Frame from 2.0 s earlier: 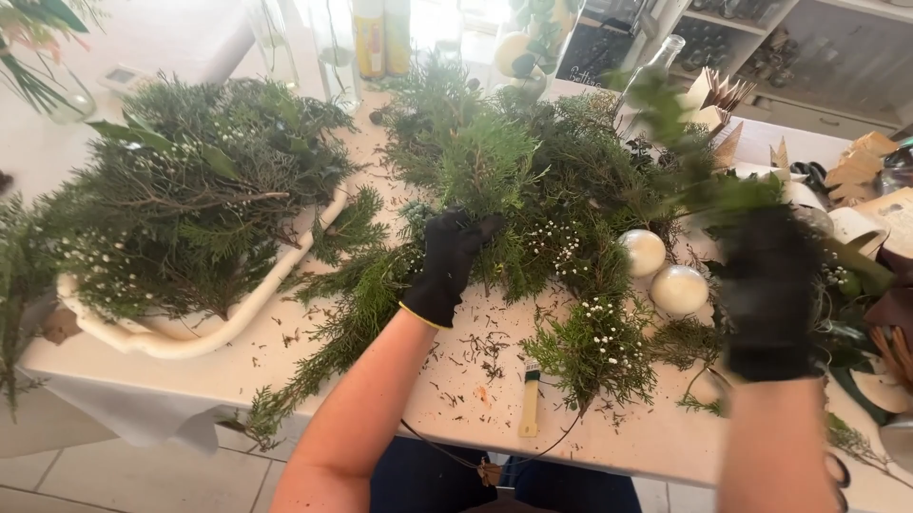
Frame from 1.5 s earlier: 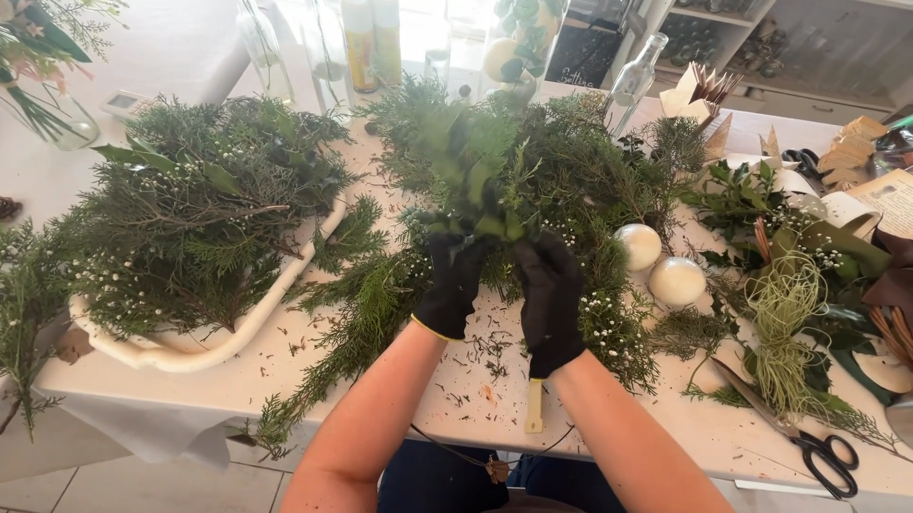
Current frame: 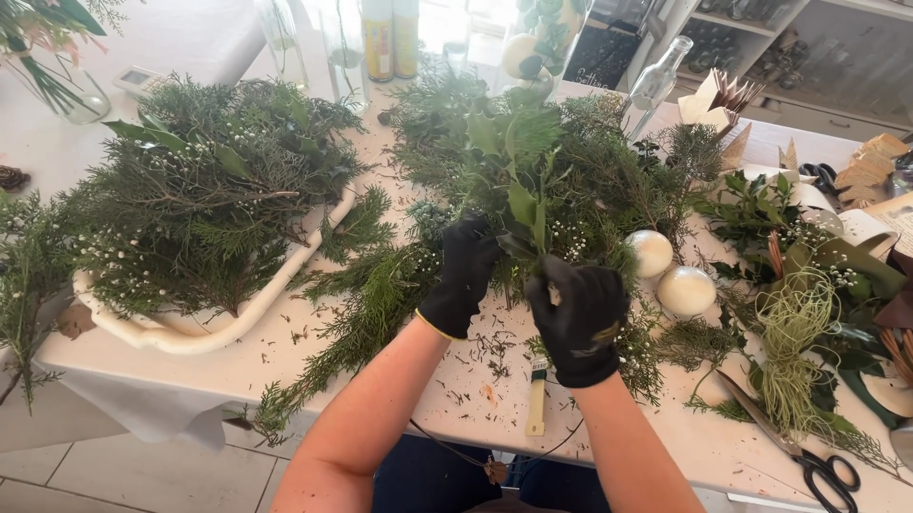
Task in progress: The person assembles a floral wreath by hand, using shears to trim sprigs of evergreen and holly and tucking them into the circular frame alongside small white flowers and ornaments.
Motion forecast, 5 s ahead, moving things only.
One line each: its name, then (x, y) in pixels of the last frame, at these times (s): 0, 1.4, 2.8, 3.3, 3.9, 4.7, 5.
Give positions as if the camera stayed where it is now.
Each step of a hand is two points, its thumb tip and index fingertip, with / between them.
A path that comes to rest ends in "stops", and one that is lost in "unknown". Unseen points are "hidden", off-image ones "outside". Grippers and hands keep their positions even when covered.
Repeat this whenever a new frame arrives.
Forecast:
bunch of evergreen and holly sprigs: (511, 178) (515, 181) (526, 172) (524, 170) (487, 146) (324, 281) (303, 263)
left hand: (519, 222)/(502, 227) (503, 238)/(499, 231) (527, 242)/(519, 243) (533, 238)/(525, 242) (476, 243)/(474, 233) (386, 401)/(380, 370) (353, 371)/(343, 342)
right hand: (544, 266)/(547, 259) (524, 250)/(529, 258) (521, 245)/(536, 256) (551, 290)/(565, 244) (753, 432)/(759, 410) (711, 411)/(708, 400) (692, 423)/(688, 411)

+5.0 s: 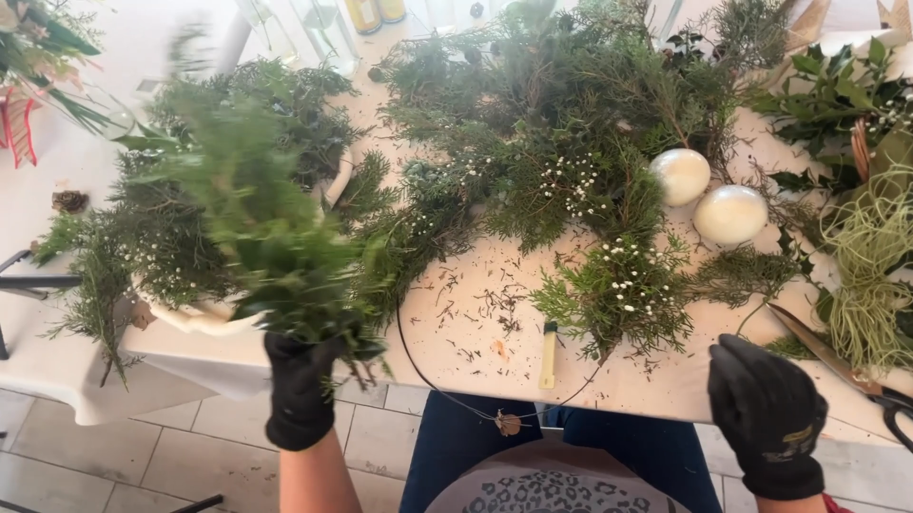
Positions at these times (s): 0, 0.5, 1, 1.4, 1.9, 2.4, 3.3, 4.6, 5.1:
bunch of evergreen and holly sprigs: (278, 242) (306, 248) (401, 230) (399, 231) (390, 233) (392, 236) (403, 238) (659, 65) (517, 108)
large black-handled shears: (865, 383) (865, 383) (865, 383) (865, 383) (865, 383) (865, 383) (865, 383) (851, 377) outside
left hand: (346, 337)/(331, 312) (362, 339)/(356, 329) (427, 320)/(421, 301) (426, 319)/(420, 303) (420, 315)/(445, 315) (417, 323)/(409, 323) (431, 318)/(424, 305) (645, 178)/(673, 134) (526, 216)/(529, 202)
right hand: (718, 362)/(714, 350) (723, 336)/(712, 339) (779, 347)/(781, 342) outside outside (895, 155)/(890, 181) outside (897, 409)/(883, 386) outside

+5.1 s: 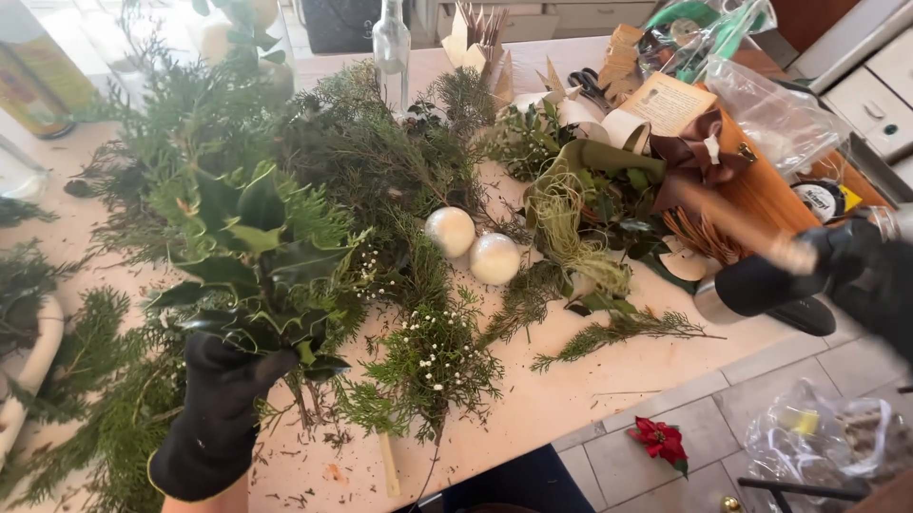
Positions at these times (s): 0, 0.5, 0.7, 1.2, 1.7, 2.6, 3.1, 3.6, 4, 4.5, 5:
bunch of evergreen and holly sprigs: (250, 242) (259, 240) (270, 248) (268, 254) (269, 242) (271, 241) (272, 246) (275, 228) (258, 228) (255, 232) (249, 242)
large black-handled shears: (785, 254) (613, 127) (600, 156) (583, 168) (643, 143) (583, 373) stops
sprig of small white flowers: hidden hidden hidden (494, 162) (494, 162) (494, 162) (513, 146) (456, 198) (353, 291) (268, 307) (261, 325)
left hand: (301, 352)/(297, 340) (292, 352)/(281, 330) (293, 358)/(289, 345) (296, 363)/(291, 360) (293, 355)/(299, 349) (291, 349)/(299, 348) (298, 341)/(281, 357) (305, 336)/(303, 327) (302, 321)/(297, 315) (300, 328)/(289, 319) (299, 334)/(285, 321)
right hand: (695, 378)/(690, 367) (638, 135)/(646, 139) (624, 134)/(633, 134) (583, 144)/(596, 125) (652, 194)/(675, 182) (570, 199)/(588, 210) (518, 177)/(528, 172) (598, 117)/(615, 106) (413, 275)/(420, 254) (323, 293)/(339, 291) (311, 312)/(314, 311)

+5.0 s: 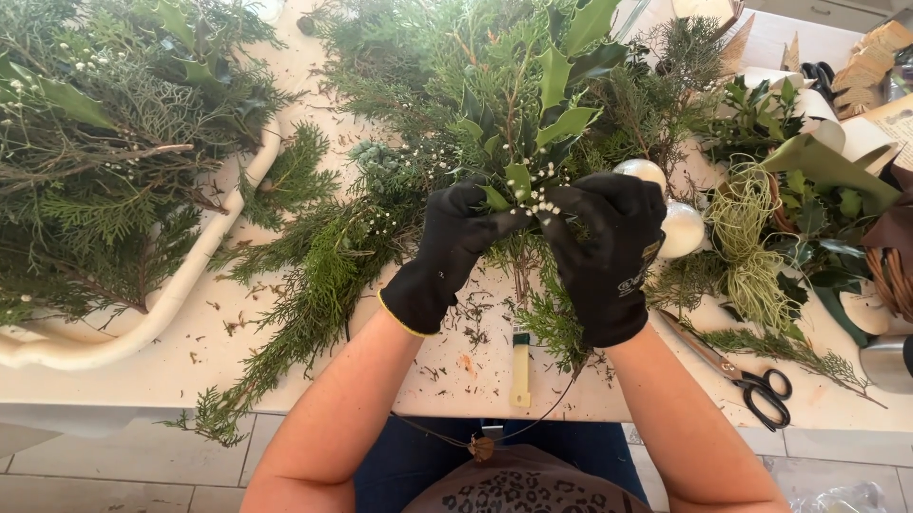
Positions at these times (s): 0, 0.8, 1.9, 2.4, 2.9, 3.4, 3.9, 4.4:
bunch of evergreen and holly sprigs: (521, 114) (530, 110) (505, 128) (452, 119) (415, 113) (410, 104) (416, 107) (419, 111)
bundle of pale green raffia: (752, 245) (752, 245) (752, 245) (752, 245) (752, 245) (752, 245) (892, 230) (758, 321)
sprig of small white flowers: (534, 194) (544, 201) (520, 219) (467, 206) (432, 185) (424, 177) (428, 176) (431, 178)
left hand: (530, 220)/(513, 204) (533, 223)/(515, 204) (507, 229)/(497, 207) (480, 216)/(466, 156) (460, 208)/(441, 146) (450, 203)/(428, 135) (453, 200)/(433, 135) (457, 203)/(440, 139)
right hand: (547, 203)/(556, 202) (557, 205)/(557, 214) (726, 274)/(740, 266) (796, 445)/(792, 416) (744, 418)/(740, 395) (735, 302)/(798, 259) outside (802, 394)/(804, 360)

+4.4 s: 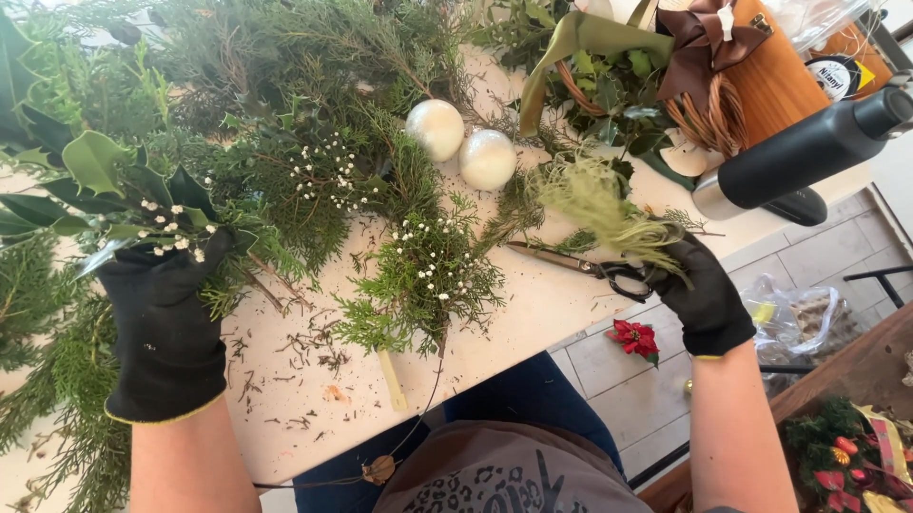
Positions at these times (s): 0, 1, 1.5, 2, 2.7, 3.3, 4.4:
bunch of evergreen and holly sprigs: (100, 164) (129, 154) (136, 161) outside outside outside (445, 68)
bundle of pale green raffia: (602, 211) (603, 163) (324, 105) (196, 193) (169, 191) (126, 107) (591, 164)
sprig of small white flowers: (175, 231) (204, 230) (235, 261) (136, 241) (114, 248) (93, 245) (466, 131)
left hand: (226, 243)/(158, 183) (245, 243)/(188, 181) (252, 262)/(229, 222) (170, 234)/(156, 210) (158, 241)/(127, 207) (158, 232)/(122, 198) (485, 164)/(484, 131)
right hand: (659, 260)/(650, 228) (616, 175)/(621, 173) (374, 131)/(363, 83) (206, 194)/(194, 145) (189, 145)/(166, 145) outside (593, 119)/(558, 103)

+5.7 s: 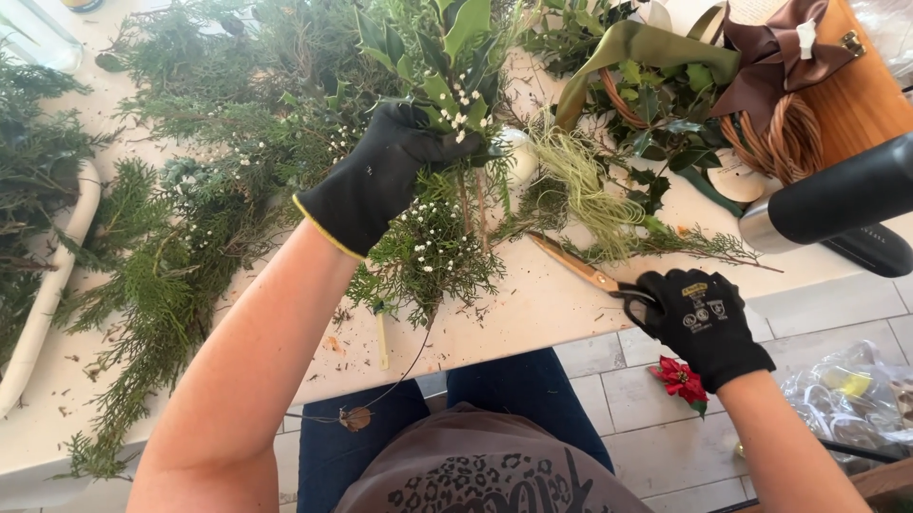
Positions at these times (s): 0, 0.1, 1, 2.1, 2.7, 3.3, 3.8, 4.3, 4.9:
bunch of evergreen and holly sprigs: (442, 64) (443, 66) (461, 63) (513, 87) (472, 86) (338, 87) (266, 97) (290, 111) (307, 109)
large black-handled shears: (606, 284) (615, 290) (551, 253) (553, 252) (572, 281) (592, 287) stops
sprig of small white flowers: (462, 114) (463, 116) (477, 135) (519, 196) (474, 180) (371, 180) (306, 163) (331, 165) (339, 170)
left hand: (473, 139)/(475, 132) (469, 135)/(469, 136) (490, 160)/(486, 141) (497, 193)/(499, 170) (480, 192)/(475, 164) (385, 187)/(368, 163) (312, 181)/(304, 167) (349, 191)/(338, 180) (345, 192)/(344, 173)
right hand: (636, 302)/(647, 291) (647, 310)/(658, 306) (556, 288)/(534, 315) (544, 280)/(527, 294) (587, 302)/(605, 303) (437, 232)/(434, 196) (387, 156)/(388, 152) (356, 179)/(348, 172) (381, 170)/(368, 168)

